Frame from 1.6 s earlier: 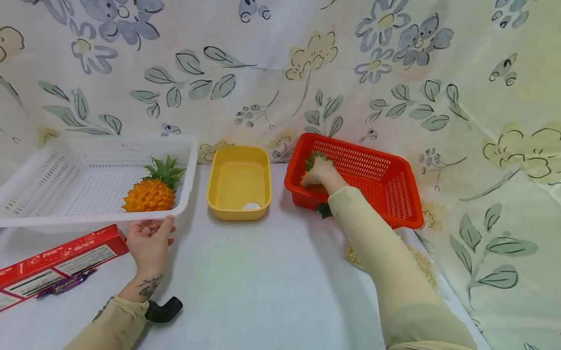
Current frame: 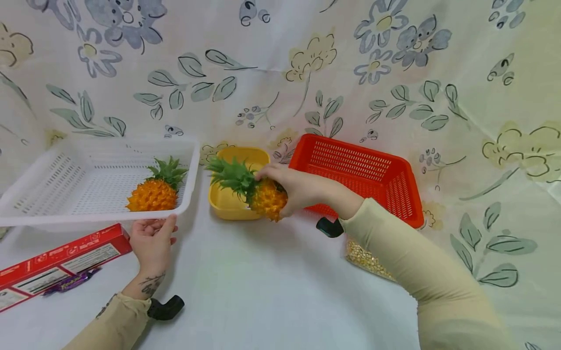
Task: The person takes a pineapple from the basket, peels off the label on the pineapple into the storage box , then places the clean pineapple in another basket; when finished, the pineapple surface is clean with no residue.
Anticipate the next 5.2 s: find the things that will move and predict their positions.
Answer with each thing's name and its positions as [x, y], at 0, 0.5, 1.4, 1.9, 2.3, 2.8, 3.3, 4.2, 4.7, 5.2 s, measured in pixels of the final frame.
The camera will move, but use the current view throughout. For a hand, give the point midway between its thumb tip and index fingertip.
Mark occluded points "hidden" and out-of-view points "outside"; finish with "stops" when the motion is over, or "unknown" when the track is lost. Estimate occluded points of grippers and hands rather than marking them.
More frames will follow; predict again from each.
small orange pineapple: [259, 193] [245, 237] [244, 253] [245, 253] [246, 248] [246, 247] [243, 239] stops
round black and gold label: hidden hidden hidden hidden [259, 240] [258, 239] [255, 230] stops
left hand: [162, 216] [162, 217] [194, 229] [212, 246] [212, 249] [210, 248] [207, 236] stops
right hand: [265, 201] [255, 243] [252, 258] [250, 257] [260, 238] [264, 244] [261, 236] [249, 212] [248, 219] [255, 223]

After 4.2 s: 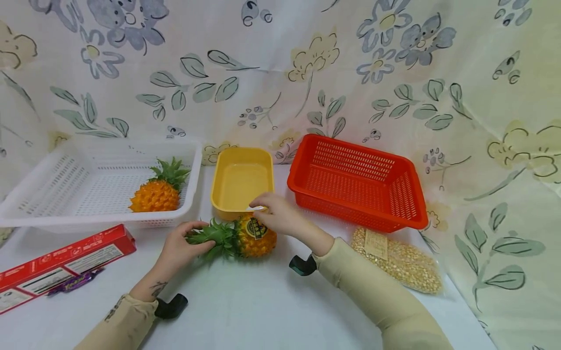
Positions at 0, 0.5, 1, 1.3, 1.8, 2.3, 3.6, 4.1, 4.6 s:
round black and gold label: [256, 227] [255, 229] [255, 230] [260, 219] [251, 167] hidden [255, 197] stops
left hand: [209, 235] [209, 236] [208, 237] [209, 236] [209, 236] [209, 237] [208, 237] [210, 235] [227, 235]
right hand: [251, 212] [250, 219] [257, 224] [260, 220] [255, 170] [253, 173] [298, 203] [306, 199] [307, 197]

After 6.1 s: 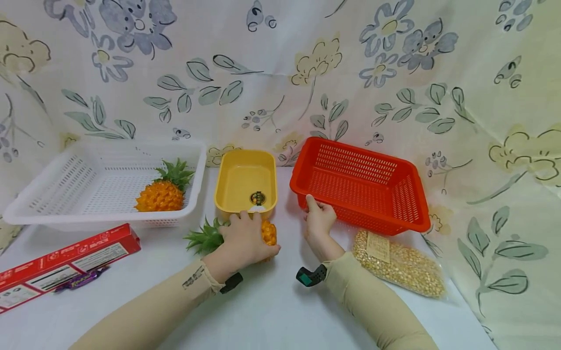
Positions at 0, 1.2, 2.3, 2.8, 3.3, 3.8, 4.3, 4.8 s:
small orange pineapple: [245, 236] [224, 272] [223, 267] [216, 270] [204, 254] [166, 184] [104, 161] [111, 185]
left hand: [266, 234] [232, 290] [230, 273] [222, 280] [210, 266] [169, 197] [110, 170] [113, 172]

